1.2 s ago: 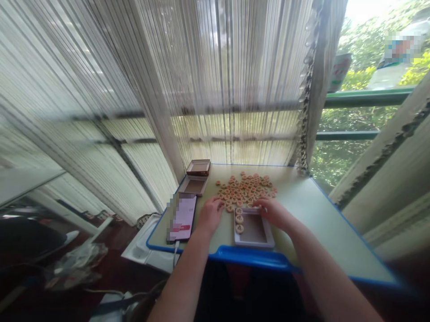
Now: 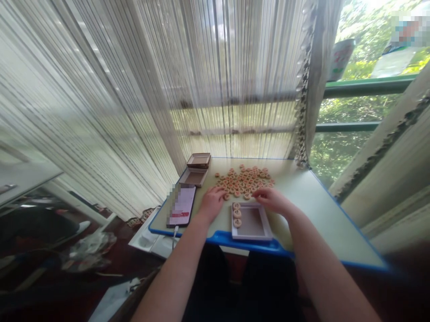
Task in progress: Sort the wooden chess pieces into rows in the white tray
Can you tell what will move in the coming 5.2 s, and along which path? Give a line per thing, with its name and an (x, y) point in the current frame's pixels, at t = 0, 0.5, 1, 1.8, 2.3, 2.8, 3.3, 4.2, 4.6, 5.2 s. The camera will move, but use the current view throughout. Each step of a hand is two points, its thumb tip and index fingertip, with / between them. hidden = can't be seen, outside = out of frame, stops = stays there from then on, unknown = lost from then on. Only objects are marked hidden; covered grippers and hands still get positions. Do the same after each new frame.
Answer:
left hand: (223, 196)/(228, 192) (221, 194)/(226, 188) (244, 181)/(249, 179) (246, 188)/(247, 188) (246, 187)/(246, 187) (245, 186)/(245, 186) (244, 187)/(246, 186) (246, 190)/(247, 189) (244, 190)/(244, 188) (237, 185)/(242, 185)
right hand: (259, 199)/(251, 199) (261, 193)/(254, 192) (269, 193)/(266, 192) (261, 195)/(259, 193) (265, 192)/(261, 190) (269, 187)/(265, 186) (281, 187)/(277, 183) (261, 196)/(258, 192) (257, 195)/(257, 192) (272, 185)/(267, 181)

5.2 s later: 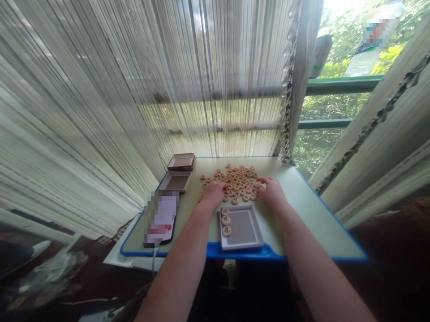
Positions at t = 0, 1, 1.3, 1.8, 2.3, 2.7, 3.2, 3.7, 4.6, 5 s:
round wooden chess piece: hidden hidden (250, 192) (230, 232) (228, 231) hidden hidden hidden (248, 220) (240, 217)
left hand: (225, 189)/(230, 188) (231, 189)/(233, 189) (225, 193)/(227, 191) (217, 222)/(219, 216) (223, 232)/(226, 225) (226, 235)/(225, 217) (232, 252)/(222, 210) (233, 247)/(225, 212) (232, 209)/(225, 195) (227, 210)/(225, 203)
right hand: (260, 186)/(256, 182) (254, 189)/(254, 187) (248, 194)/(247, 190) (229, 235)/(230, 230) (227, 236)/(228, 231) (259, 218)/(254, 213) (264, 221)/(262, 217) (264, 222)/(262, 217) (250, 222)/(246, 216) (243, 220)/(241, 214)

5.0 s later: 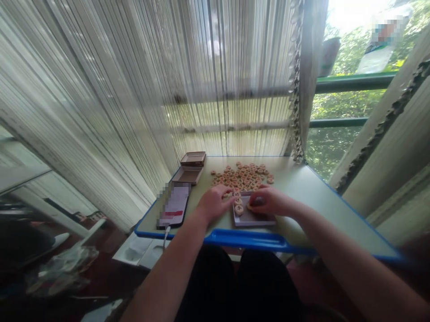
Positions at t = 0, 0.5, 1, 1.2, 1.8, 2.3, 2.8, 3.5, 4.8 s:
round wooden chess piece: (249, 207) (249, 207) (248, 209) (250, 209) (249, 216) (243, 218) stops
left hand: (236, 198)/(234, 193) (236, 197)/(235, 188) (234, 196)/(233, 186) (234, 197)/(233, 186) (235, 198)/(234, 191) (229, 196)/(234, 196) (228, 195)/(233, 196) (249, 179)/(249, 179) (243, 177)/(245, 177)
right hand: (253, 209)/(250, 205) (252, 209)/(251, 209) (254, 212)/(247, 208) (252, 212)/(251, 207) (253, 217)/(251, 214) (248, 218)/(248, 214) (248, 210)/(249, 207) (260, 181)/(257, 182) (260, 186)/(256, 187)

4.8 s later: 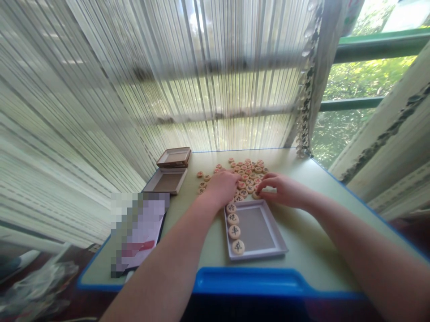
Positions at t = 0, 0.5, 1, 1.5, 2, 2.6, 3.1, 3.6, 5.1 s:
round wooden chess piece: hidden hidden hidden hidden hidden (239, 178) (249, 184) (253, 179) hidden
left hand: (238, 182)/(241, 182) (238, 190)/(238, 189) (232, 187)/(237, 186) (235, 193)/(240, 187) (235, 188)/(236, 184) (242, 187)/(244, 173) (251, 191)/(254, 175) (252, 185)/(254, 178) (235, 190)/(238, 189)
right hand: (261, 194)/(256, 195) (259, 192)/(255, 193) (262, 190)/(254, 189) (259, 186)/(250, 184) (258, 186)/(251, 186) (255, 188)/(249, 186) (253, 191)/(249, 191) (255, 186)/(252, 185) (255, 185)/(256, 183)

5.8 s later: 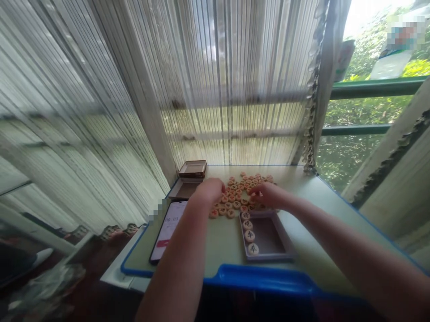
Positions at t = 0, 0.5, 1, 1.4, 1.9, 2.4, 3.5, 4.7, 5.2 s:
left hand: (220, 196)/(225, 193) (212, 200)/(214, 198) (220, 195)/(219, 195) (222, 195)/(220, 195) (223, 194)/(221, 196) (221, 192)/(220, 192) (225, 197)/(222, 194) (223, 203)/(222, 204) (229, 207)/(231, 206)
right hand: (252, 198)/(247, 197) (228, 203)/(222, 205) (227, 194)/(224, 196) (231, 195)/(224, 195) (247, 179)/(239, 178) (242, 190)/(231, 189) (245, 205)/(240, 204) (241, 201)/(234, 201) (242, 204)/(235, 205)

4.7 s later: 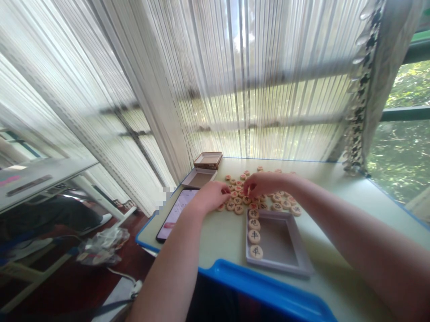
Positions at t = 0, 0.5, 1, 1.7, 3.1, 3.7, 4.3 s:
white tray: (277, 241) (277, 241) (277, 241) (277, 241) (271, 254) (266, 256) (263, 254)
round wooden chess piece: (256, 251) (256, 251) (256, 251) (256, 251) (259, 263) (244, 252) (241, 242)
left hand: (230, 196)/(230, 197) (236, 201)/(240, 200) (247, 194)/(249, 192) (251, 194)/(255, 193) (237, 190)/(244, 188) (238, 188)/(244, 189) (240, 188)/(242, 188)
right hand: (251, 196)/(244, 196) (251, 200)/(244, 200) (269, 194)/(263, 190) (267, 233)/(257, 239) (281, 276)/(270, 274) (245, 261)/(257, 263) (242, 243)/(254, 257)

